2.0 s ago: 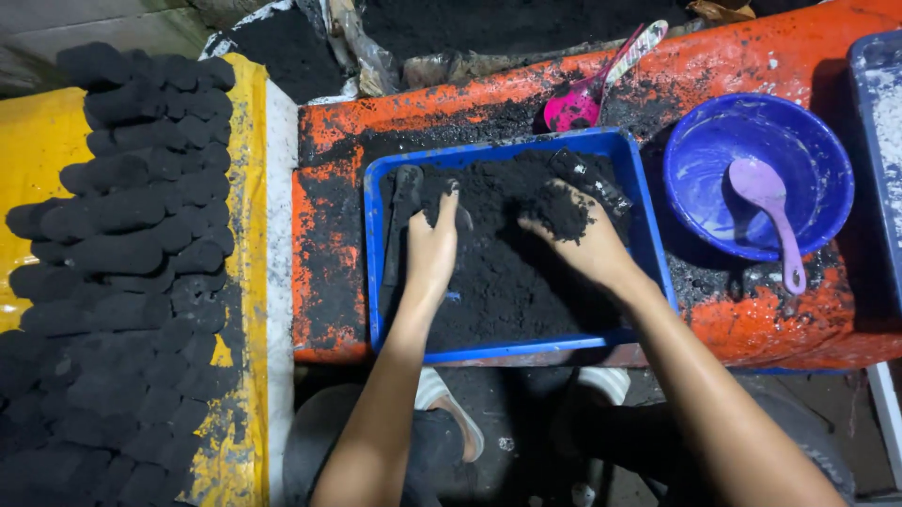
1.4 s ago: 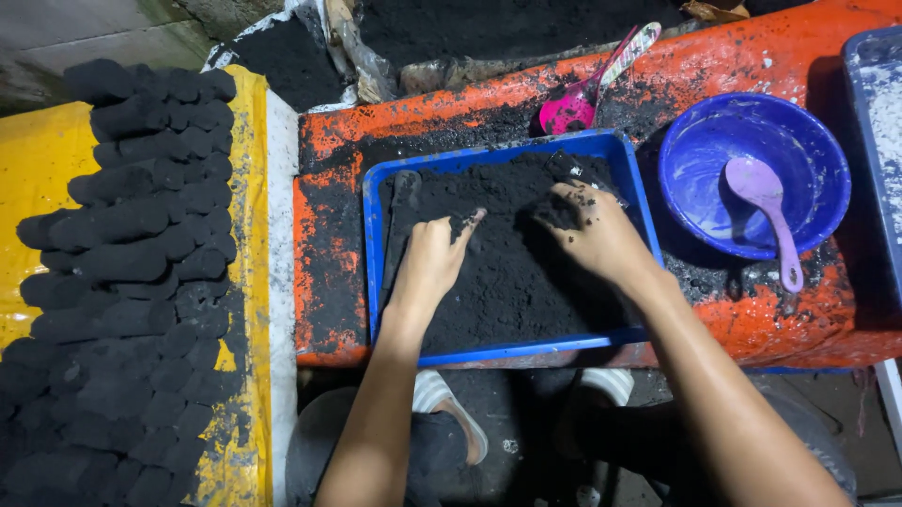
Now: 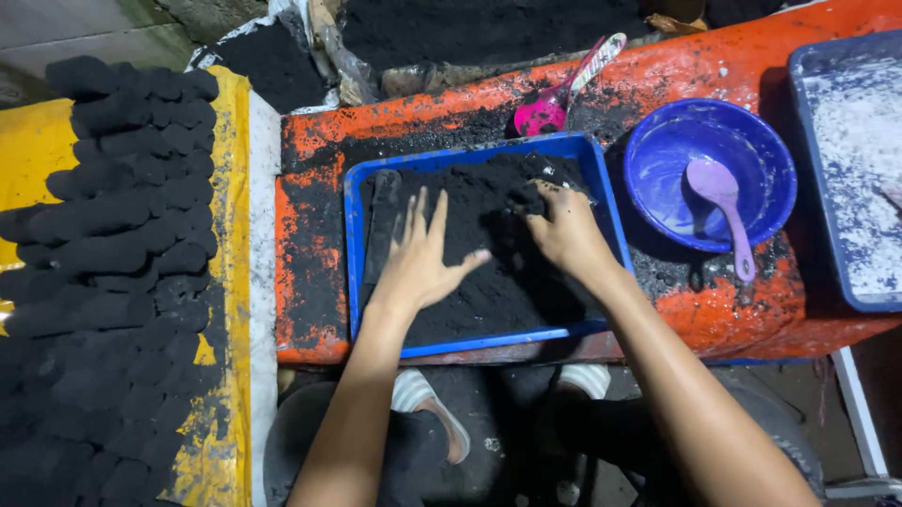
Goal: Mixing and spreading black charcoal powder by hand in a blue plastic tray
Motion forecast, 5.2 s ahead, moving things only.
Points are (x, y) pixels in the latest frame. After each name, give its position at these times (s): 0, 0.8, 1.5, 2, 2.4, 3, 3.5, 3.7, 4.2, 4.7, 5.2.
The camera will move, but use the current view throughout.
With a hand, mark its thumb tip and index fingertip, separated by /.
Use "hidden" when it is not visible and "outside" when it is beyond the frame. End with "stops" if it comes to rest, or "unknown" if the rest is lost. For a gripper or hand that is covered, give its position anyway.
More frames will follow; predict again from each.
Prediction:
black charcoal powder: (486, 261) (486, 254) (483, 256) (485, 252) (490, 258) (472, 252) stops
left hand: (483, 259)/(444, 194) (490, 252)/(440, 218) (457, 193)/(456, 192) (450, 217)/(451, 210) (465, 222)/(427, 175) (469, 197)/(445, 185) (439, 159)/(436, 149) (433, 147)/(442, 155) (441, 155)/(424, 191) (446, 158)/(444, 164) (466, 215)/(449, 173)
right hand: (523, 215)/(521, 193) (508, 329)/(536, 217) (502, 213)/(502, 179) (536, 210)/(531, 201) (542, 333)/(568, 235) (460, 248)/(476, 185) (497, 159)/(501, 144) (524, 135)/(537, 164) (513, 138)/(533, 170) (534, 130)/(548, 164) (491, 248)/(499, 169)

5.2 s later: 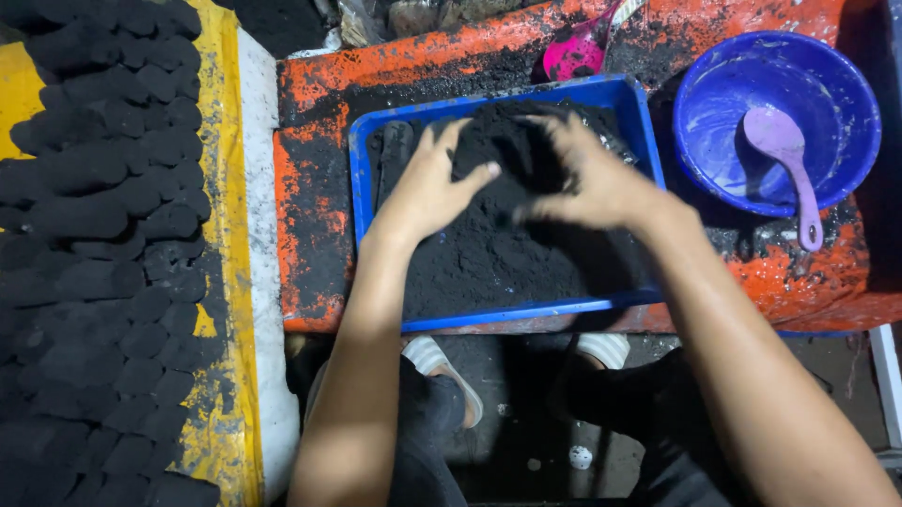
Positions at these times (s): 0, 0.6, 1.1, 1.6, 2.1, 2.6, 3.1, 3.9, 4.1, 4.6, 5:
black charcoal powder: (505, 211) (491, 223) (495, 217) (497, 214) (500, 212) (513, 210) (516, 217) (505, 214) (508, 212) (497, 215) (500, 216)
left hand: (493, 172)/(472, 123) (466, 121)/(451, 83) (457, 118)/(446, 87) (463, 125)/(454, 97) (471, 128)/(465, 105) (540, 269)/(504, 159) (525, 204)/(535, 173) (462, 173)/(451, 168) (458, 163)/(447, 154) (487, 140)/(462, 121) (472, 150)/(446, 128)
right hand: (521, 212)/(532, 118) (476, 181)/(484, 188) (479, 155)/(497, 170) (508, 123)/(549, 155) (519, 147)/(539, 164) (538, 141)/(538, 129) (557, 153)/(549, 113) (553, 143)/(543, 133) (549, 138)/(545, 128) (485, 174)/(479, 147) (518, 172)/(517, 113)

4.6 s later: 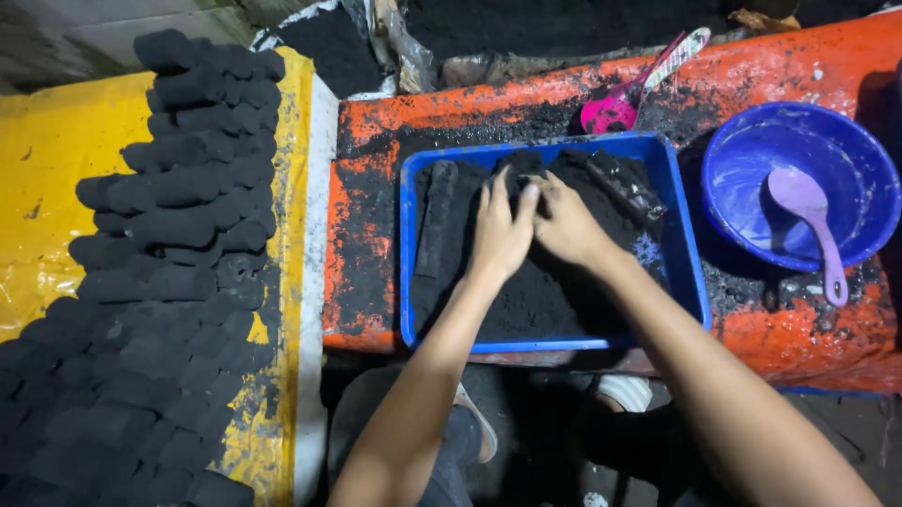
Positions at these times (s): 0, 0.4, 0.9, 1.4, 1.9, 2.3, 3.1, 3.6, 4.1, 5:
black charcoal powder: (533, 251) (536, 252) (533, 264) (551, 267) (548, 249) (549, 245) (548, 241) (549, 247) (551, 246) (545, 252)
left hand: (532, 183)/(508, 164) (517, 190)/(493, 169) (537, 212)/(538, 202) (539, 232)/(508, 205) (547, 205)/(535, 204) (538, 187)/(538, 212) (558, 166)/(544, 170) (553, 167)/(523, 207) (539, 200)/(528, 208) (537, 187)/(497, 228)
right hand: (524, 213)/(520, 187) (556, 213)/(559, 161) (524, 241)/(511, 229) (559, 246)/(580, 194) (567, 189)/(558, 206) (552, 195)/(551, 208) (561, 180)/(564, 165) (568, 185)/(581, 204) (569, 203)/(570, 203) (587, 178)/(598, 204)

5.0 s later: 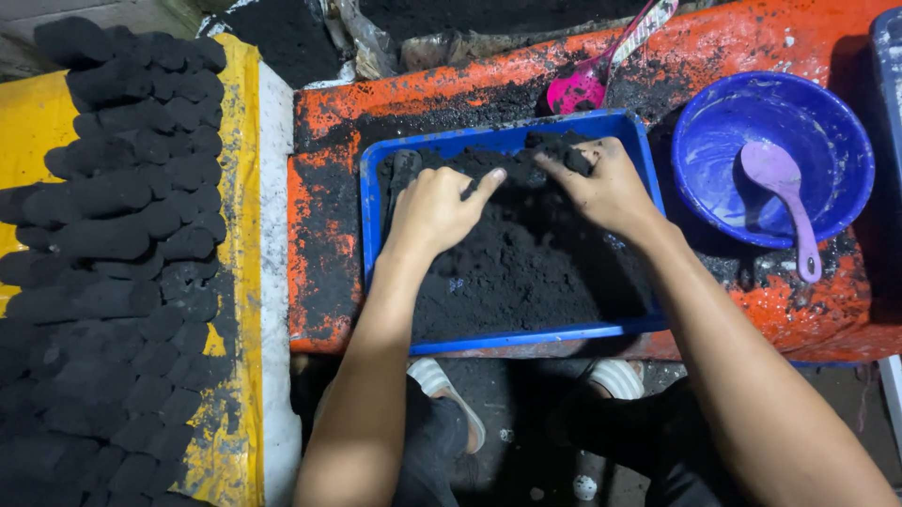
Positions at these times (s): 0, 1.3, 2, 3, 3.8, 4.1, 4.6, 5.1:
left hand: (497, 174)/(457, 220) (460, 152)/(448, 163) (486, 232)/(457, 180) (460, 239)/(458, 226) (517, 194)/(483, 179) (497, 154)/(493, 148) (487, 148)/(490, 153) (508, 244)/(497, 202)
right hand: (550, 161)/(564, 187) (477, 303)/(470, 184) (519, 214)/(498, 152) (547, 207)/(538, 190) (477, 258)/(481, 177) (530, 178)/(523, 172) (553, 173)/(562, 192) (545, 224)/(538, 181)

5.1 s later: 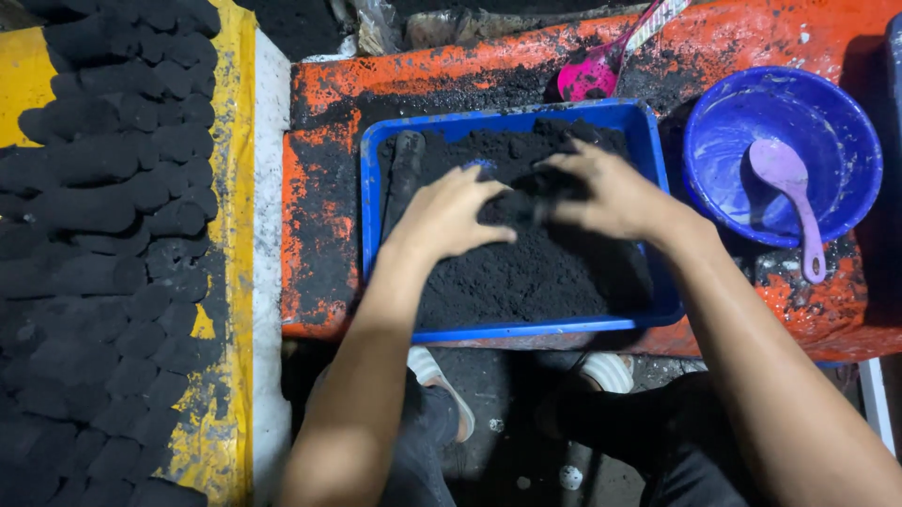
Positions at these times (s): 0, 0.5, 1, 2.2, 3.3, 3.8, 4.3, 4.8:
black charcoal powder: (519, 232) (511, 230) (511, 235) (529, 223) (534, 258) (516, 238) (522, 234) (514, 225)
black charcoal lump: hidden hidden hidden hidden outside (759, 303) hidden hidden
left hand: (514, 235)/(504, 190) (482, 174)/(465, 189) (486, 226)/(484, 215) (565, 296)/(539, 224) (587, 346)/(557, 240) (518, 219)/(529, 193) (542, 269)/(484, 199) (496, 185)/(485, 158)
right hand: (554, 214)/(547, 171) (556, 191)/(559, 192) (516, 226)/(508, 203) (587, 244)/(582, 218) outside (724, 315)/(733, 270) (524, 296)/(579, 190) (510, 203)/(516, 162)

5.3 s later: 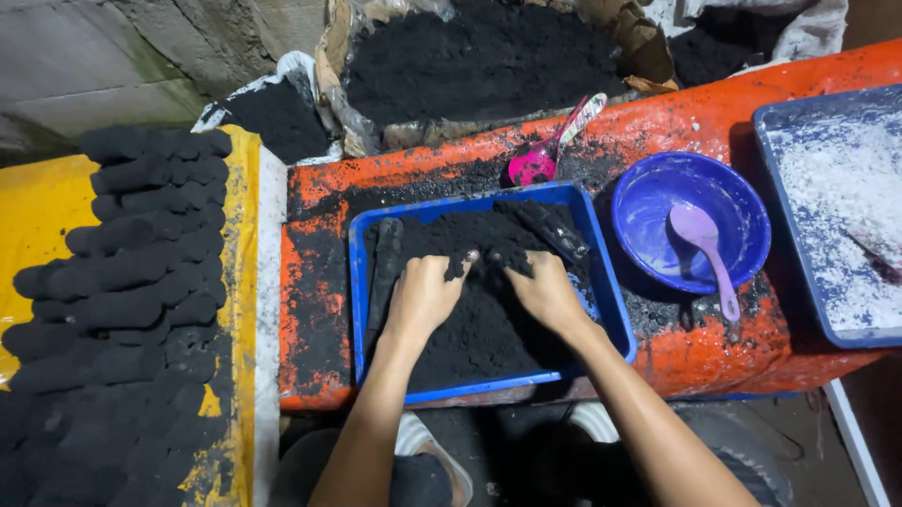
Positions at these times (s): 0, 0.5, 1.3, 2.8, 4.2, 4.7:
left hand: (457, 274)/(460, 283) (458, 272)/(459, 256) (493, 273)/(448, 241) (457, 236)/(491, 222) (457, 234)/(444, 236) (434, 224)/(452, 255)
right hand: (509, 269)/(512, 276) (517, 274)/(518, 284) (514, 362)/(515, 249) (492, 259)/(496, 243) (497, 257)/(496, 259) (502, 234)/(510, 256)

